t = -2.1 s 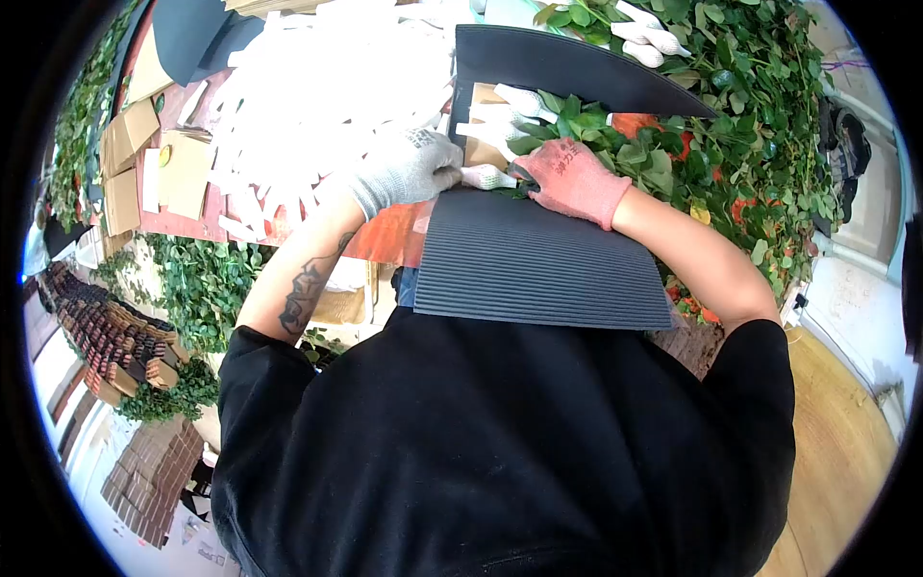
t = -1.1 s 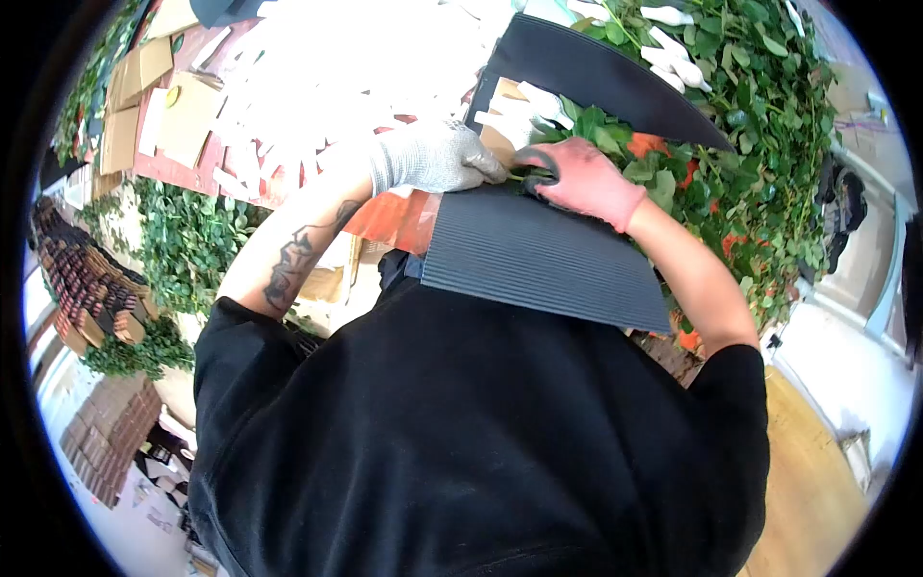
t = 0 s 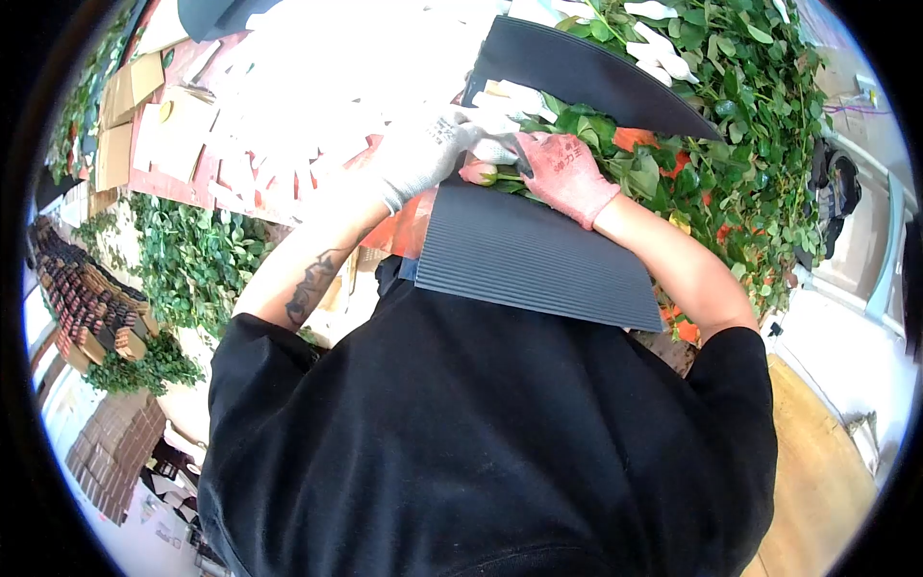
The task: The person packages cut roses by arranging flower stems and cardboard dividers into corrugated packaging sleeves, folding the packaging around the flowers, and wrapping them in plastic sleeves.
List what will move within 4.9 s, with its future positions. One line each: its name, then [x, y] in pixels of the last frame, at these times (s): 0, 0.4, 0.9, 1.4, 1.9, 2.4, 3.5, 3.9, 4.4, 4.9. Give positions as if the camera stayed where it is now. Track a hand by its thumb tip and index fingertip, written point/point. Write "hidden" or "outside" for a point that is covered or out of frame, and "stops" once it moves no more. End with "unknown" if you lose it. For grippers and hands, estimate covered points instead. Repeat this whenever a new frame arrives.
white mesh bud sleeve: [490, 121] [490, 121] [490, 121] [490, 121] [503, 133] [421, 122] hidden hidden hidden hidden
left hand: [462, 136]/[477, 130] [469, 149]/[476, 135] [449, 163]/[470, 152] [482, 178]/[500, 169] [487, 141]/[504, 128] [407, 100]/[421, 94] [487, 110]/[492, 96] [469, 101]/[464, 99] [512, 155]/[529, 102] [499, 180]/[519, 128]
right hand: [530, 167]/[520, 137] [529, 172]/[519, 143] [531, 168]/[518, 148] [526, 158]/[525, 132] [537, 148]/[533, 137] [540, 146]/[533, 133] [537, 133]/[524, 108] [544, 131]/[524, 108] [546, 131]/[534, 114] [552, 118]/[548, 102]

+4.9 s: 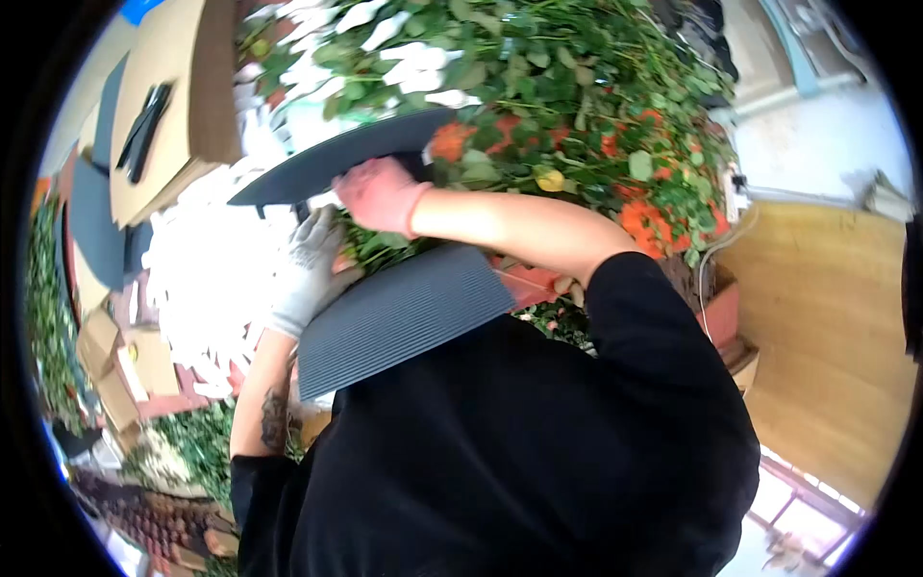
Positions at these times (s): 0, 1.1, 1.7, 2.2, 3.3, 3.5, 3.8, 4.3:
long-stemmed pink rose: hidden [363, 219] [386, 174] [833, 66] [332, 215] [308, 209] [320, 201] [322, 201]
right hand: [358, 195]/[349, 184] [415, 212]/[409, 198] [456, 198]/[432, 182] [820, 80]/[823, 69] [424, 207]/[393, 190] [386, 223]/[360, 190] [357, 194]/[336, 183] [357, 195]/[337, 189]

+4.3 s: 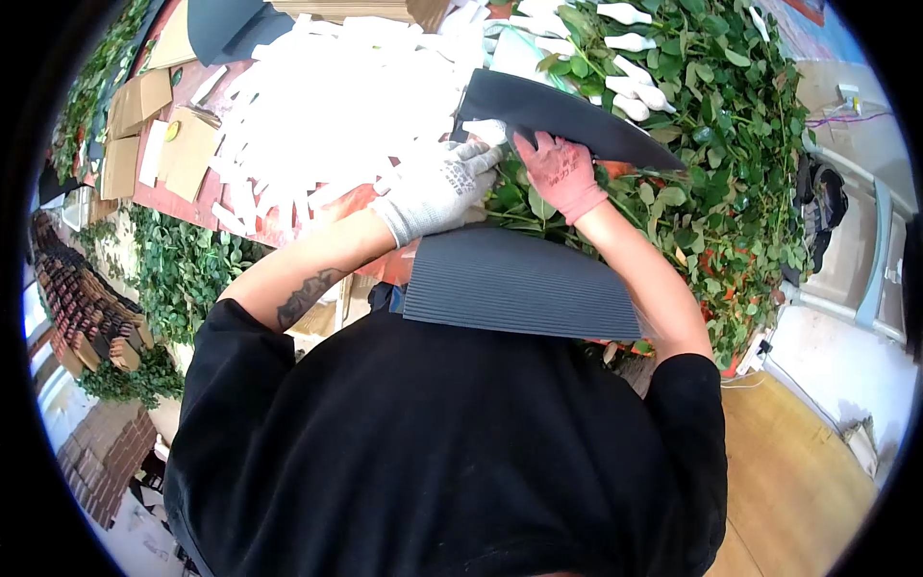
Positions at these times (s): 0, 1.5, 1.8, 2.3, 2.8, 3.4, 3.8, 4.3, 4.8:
black corrugated sheet: [224, 22] [224, 22] [224, 22] [224, 22] [224, 22] [224, 22] [224, 22] hidden [691, 153]
left hand: [477, 214]/[490, 174] [431, 150]/[469, 132] [463, 151]/[506, 145] [450, 192]/[490, 185] [441, 179]/[478, 174] [452, 193]/[478, 191] [356, 98]/[379, 87] [146, 10]/[146, 11] [472, 158]/[541, 137]
right hand: [528, 152]/[514, 134] [529, 150]/[513, 133] [545, 174]/[538, 156] [503, 228]/[509, 206] [506, 211]/[512, 196] [507, 219]/[513, 199] [514, 232]/[506, 207] [584, 238]/[567, 168] [849, 230]/[801, 160]

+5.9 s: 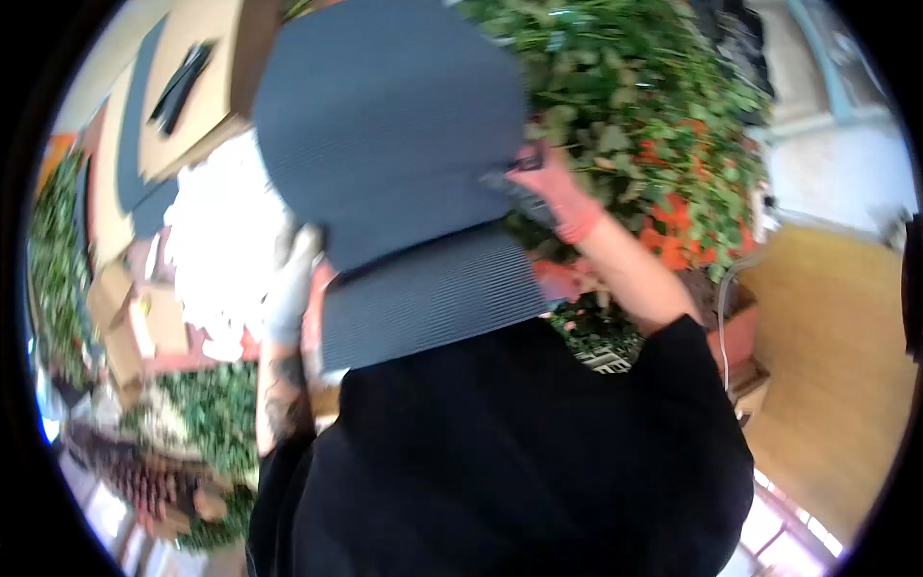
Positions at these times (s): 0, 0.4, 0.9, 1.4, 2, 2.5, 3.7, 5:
black corrugated sheet: [392, 130] [354, 167] [310, 143] [341, 138] [345, 155] [341, 133] [320, 134] [349, 137]
brown cardboard divider: hidden hidden hidden hidden [161, 322] [135, 303] [378, 201] [379, 203]
left hand: [316, 229]/[318, 199] [343, 202]/[357, 215] [339, 243]/[315, 218] [138, 183]/[118, 174] [184, 341]/[158, 337] [167, 330]/[162, 294] [352, 222]/[352, 225] [350, 248]/[345, 260]
right hand: [494, 175]/[501, 148] [499, 189]/[507, 172] [417, 233]/[380, 214] [425, 233]/[401, 213] [431, 229]/[402, 210] [418, 235]/[383, 202] [388, 188]/[388, 189] [404, 189]/[411, 188]

